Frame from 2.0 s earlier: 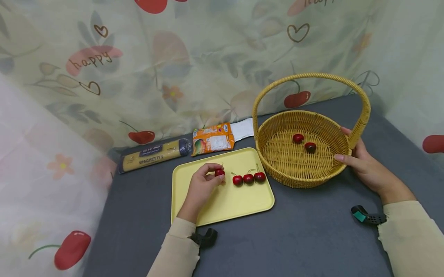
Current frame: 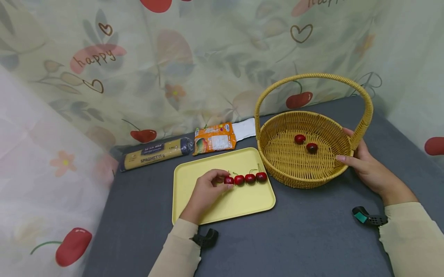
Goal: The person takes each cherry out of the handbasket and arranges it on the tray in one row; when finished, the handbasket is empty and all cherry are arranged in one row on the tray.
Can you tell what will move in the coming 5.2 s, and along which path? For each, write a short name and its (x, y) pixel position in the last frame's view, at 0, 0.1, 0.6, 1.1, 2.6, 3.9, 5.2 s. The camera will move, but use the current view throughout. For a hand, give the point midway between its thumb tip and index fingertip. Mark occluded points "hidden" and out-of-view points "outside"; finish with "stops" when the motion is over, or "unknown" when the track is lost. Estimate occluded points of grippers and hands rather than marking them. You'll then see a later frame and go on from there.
left hand: (231, 179) (231, 178) (231, 177) (231, 178) (252, 147) (300, 119) (299, 138)

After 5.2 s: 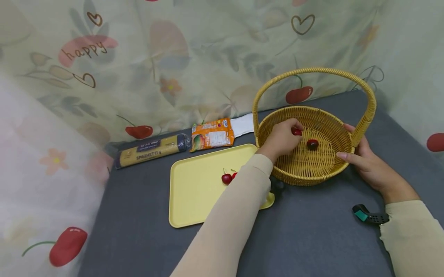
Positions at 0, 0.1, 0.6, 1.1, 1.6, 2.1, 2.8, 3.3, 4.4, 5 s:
red cherry: (296, 132) (296, 130) (297, 124) (286, 123) (261, 134) (232, 151) (212, 169) (211, 179) (217, 182) (217, 183)
left hand: (300, 134) (300, 134) (300, 123) (287, 121) (265, 132) (238, 149) (216, 166) (216, 176) (221, 179) (218, 175)

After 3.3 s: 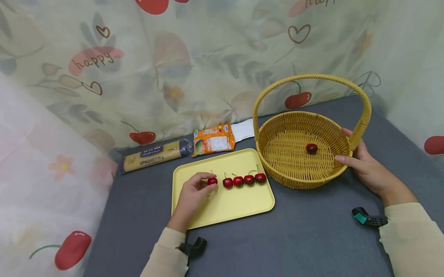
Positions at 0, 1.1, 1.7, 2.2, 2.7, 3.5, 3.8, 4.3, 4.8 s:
left hand: (217, 179) (222, 182) (219, 178) (206, 168) (214, 157) (252, 135) (269, 130) (289, 126) (299, 122)

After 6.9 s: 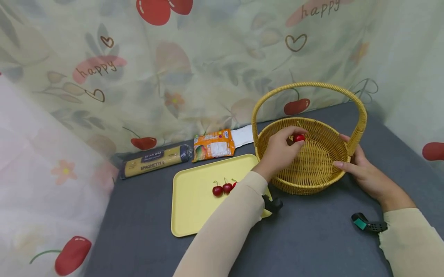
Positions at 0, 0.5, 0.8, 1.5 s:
red cherry: (299, 138) (286, 144) (278, 152) (238, 164)
left hand: (301, 137) (288, 144) (282, 151) (244, 163)

